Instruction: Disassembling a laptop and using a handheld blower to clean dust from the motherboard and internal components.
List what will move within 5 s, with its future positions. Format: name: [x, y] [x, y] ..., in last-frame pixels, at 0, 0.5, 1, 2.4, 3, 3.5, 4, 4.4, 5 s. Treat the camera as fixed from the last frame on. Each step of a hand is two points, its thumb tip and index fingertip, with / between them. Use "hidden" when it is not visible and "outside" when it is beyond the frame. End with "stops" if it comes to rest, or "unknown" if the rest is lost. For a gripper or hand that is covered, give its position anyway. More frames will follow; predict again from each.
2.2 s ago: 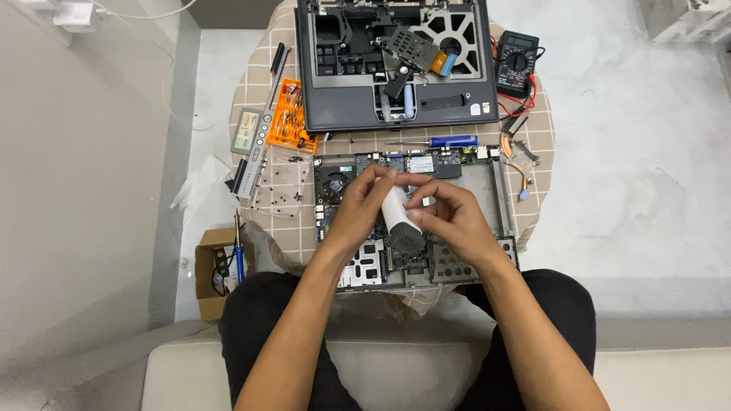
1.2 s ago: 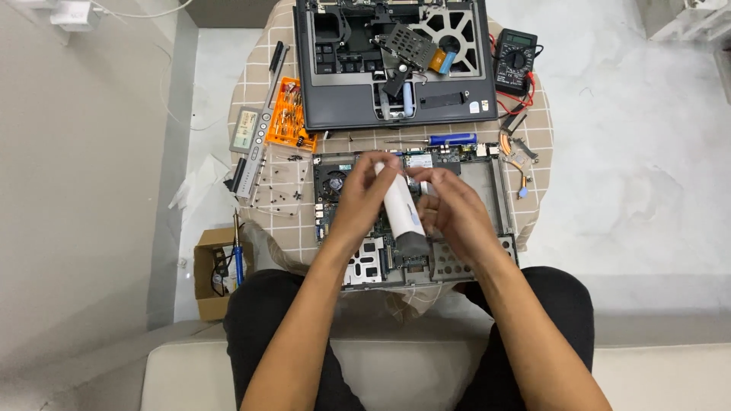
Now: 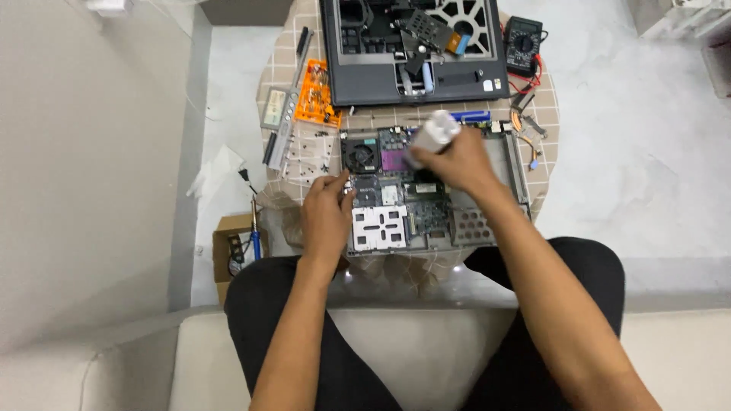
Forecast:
white handheld cleaning brush with dark bristles: [431, 138] [417, 163] [471, 145] [374, 129] [366, 120] [361, 119] [371, 159] [376, 184] [394, 181]
left hand: [352, 192]/[346, 173] [353, 194]/[348, 175] [351, 193]/[350, 179] [355, 197]/[345, 183] [355, 197]/[345, 184] [355, 198]/[346, 176] [350, 201]/[344, 188] stops
right hand: [414, 159]/[423, 144] [402, 188]/[407, 172] [442, 152]/[453, 143] [359, 152]/[372, 143] [351, 138]/[364, 131] [338, 138]/[357, 126] [356, 173]/[361, 161] [360, 199]/[373, 192] [380, 211]/[398, 192]

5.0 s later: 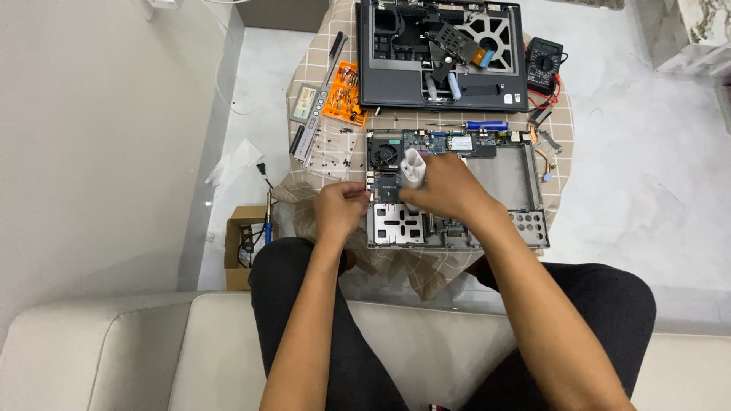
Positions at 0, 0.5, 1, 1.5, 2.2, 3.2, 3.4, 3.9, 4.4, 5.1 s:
white handheld cleaning brush with dark bristles: [412, 174] [395, 173] [396, 174] [404, 171] [398, 160] [401, 166] [467, 165] [412, 166] [473, 169] [480, 163]
left hand: [368, 194]/[363, 184] [369, 193]/[366, 184] [367, 195]/[365, 184] [367, 195]/[363, 184] [371, 197]/[365, 184] [370, 193]/[365, 185] [370, 195]/[365, 186] [371, 194]/[365, 185] [434, 221]/[394, 182] [439, 225]/[390, 181]
right hand: [397, 200]/[414, 186] [374, 191]/[390, 184] [376, 188]/[385, 171] [389, 187]/[399, 172] [393, 181]/[399, 165] [393, 189]/[379, 171] [463, 188]/[453, 166] [403, 188]/[392, 167] [466, 187]/[458, 162] [476, 187]/[477, 173]

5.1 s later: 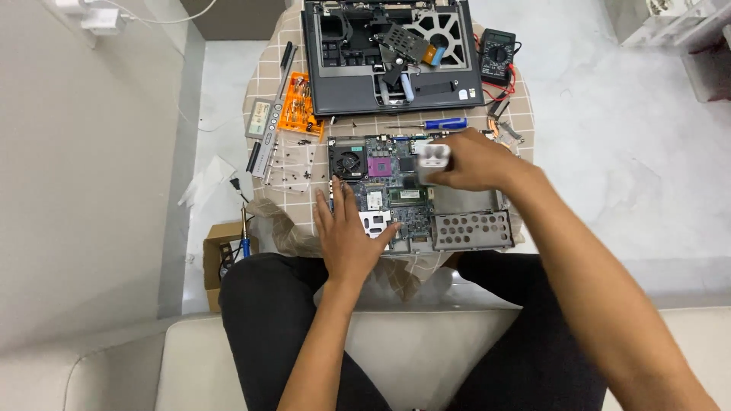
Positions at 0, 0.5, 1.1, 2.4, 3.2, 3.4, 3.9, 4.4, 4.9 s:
white handheld cleaning brush with dark bristles: [432, 161] [421, 173] [396, 159] [406, 196] [424, 209] [425, 192] [427, 208] [418, 205] [402, 204]
left hand: [399, 227]/[347, 187] [401, 226]/[347, 188] [401, 243]/[347, 191] [391, 265]/[347, 192] [407, 257]/[349, 191] stops
right hand: [430, 185]/[431, 171] [414, 191]/[418, 179] [377, 175]/[393, 165] [388, 208]/[404, 199] [411, 226]/[418, 209] [413, 210]/[422, 198] [416, 228]/[415, 207] [396, 222]/[397, 211] [380, 219]/[385, 208]

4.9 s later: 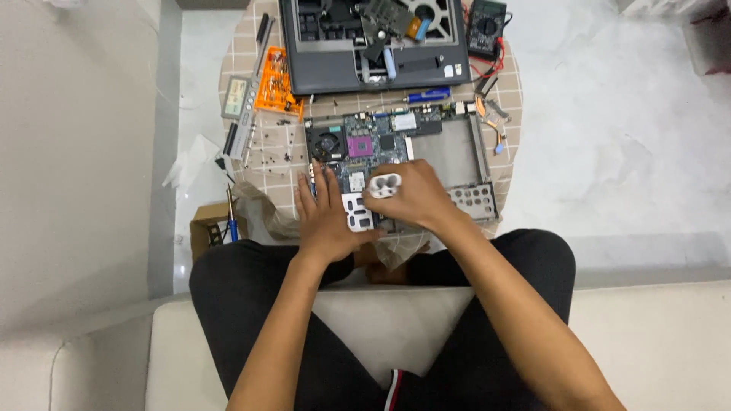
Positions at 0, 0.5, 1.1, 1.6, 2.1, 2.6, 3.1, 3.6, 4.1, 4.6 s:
white handheld cleaning brush with dark bristles: [383, 187] [376, 188] [370, 151] [391, 141] [404, 139] [393, 138] [397, 136] [397, 135] [397, 133] [364, 135]
right hand: [360, 203]/[366, 191] [354, 201]/[359, 188] [350, 171]/[355, 163] [372, 158]/[385, 157] [385, 158]/[397, 155] [372, 154]/[388, 154] [381, 151]/[395, 150] [383, 152]/[397, 149] [380, 149]/[396, 147] [345, 146]/[359, 149]

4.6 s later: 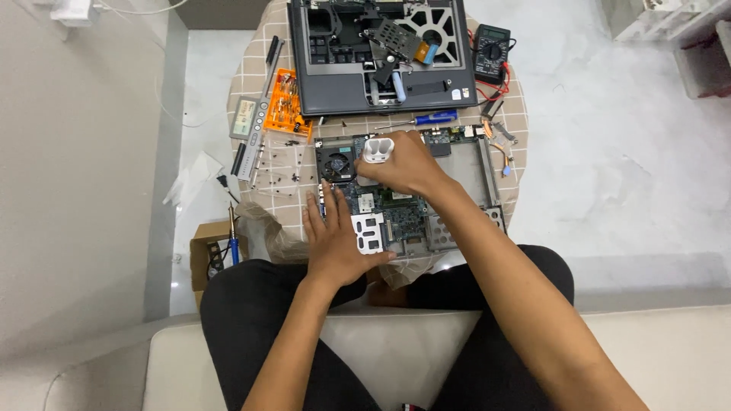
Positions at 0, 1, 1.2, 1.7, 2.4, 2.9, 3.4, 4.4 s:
white handheld cleaning brush with dark bristles: [376, 156] [435, 126] [415, 127] [456, 121] [414, 131] [434, 151] [437, 147] [426, 149]
right hand: [356, 168]/[371, 171] [415, 143]/[428, 137] [398, 144]/[408, 142] [430, 139]/[439, 133] [391, 145]/[397, 141] [412, 150]/[426, 156] [420, 164]/[424, 145] [408, 164]/[414, 143]

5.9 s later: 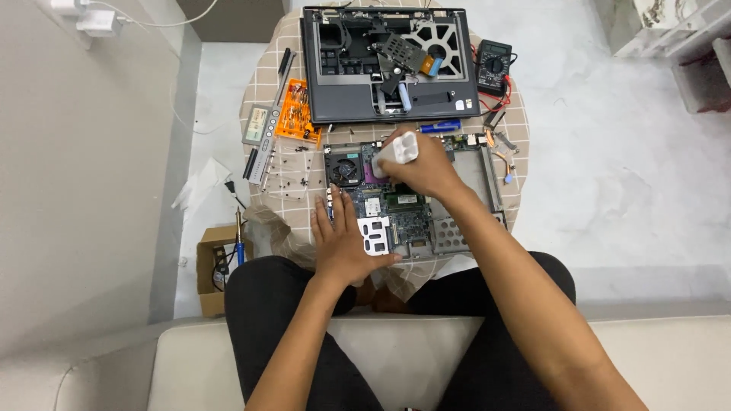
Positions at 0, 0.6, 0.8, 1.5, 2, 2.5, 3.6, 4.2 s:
white handheld cleaning brush with dark bristles: [395, 153] [435, 156] [475, 163] [387, 137] [448, 130] [462, 139] [472, 152] [468, 132]
left hand: [401, 262]/[346, 197] [414, 247]/[385, 188] [455, 240]/[436, 195] [460, 233]/[435, 196] stops
right hand: [384, 169]/[384, 151] [411, 165]/[420, 147] [456, 163]/[466, 152] [383, 158]/[378, 137] [437, 150]/[440, 132] [458, 156]/[452, 139] [463, 154]/[472, 144] [447, 138]/[460, 128]

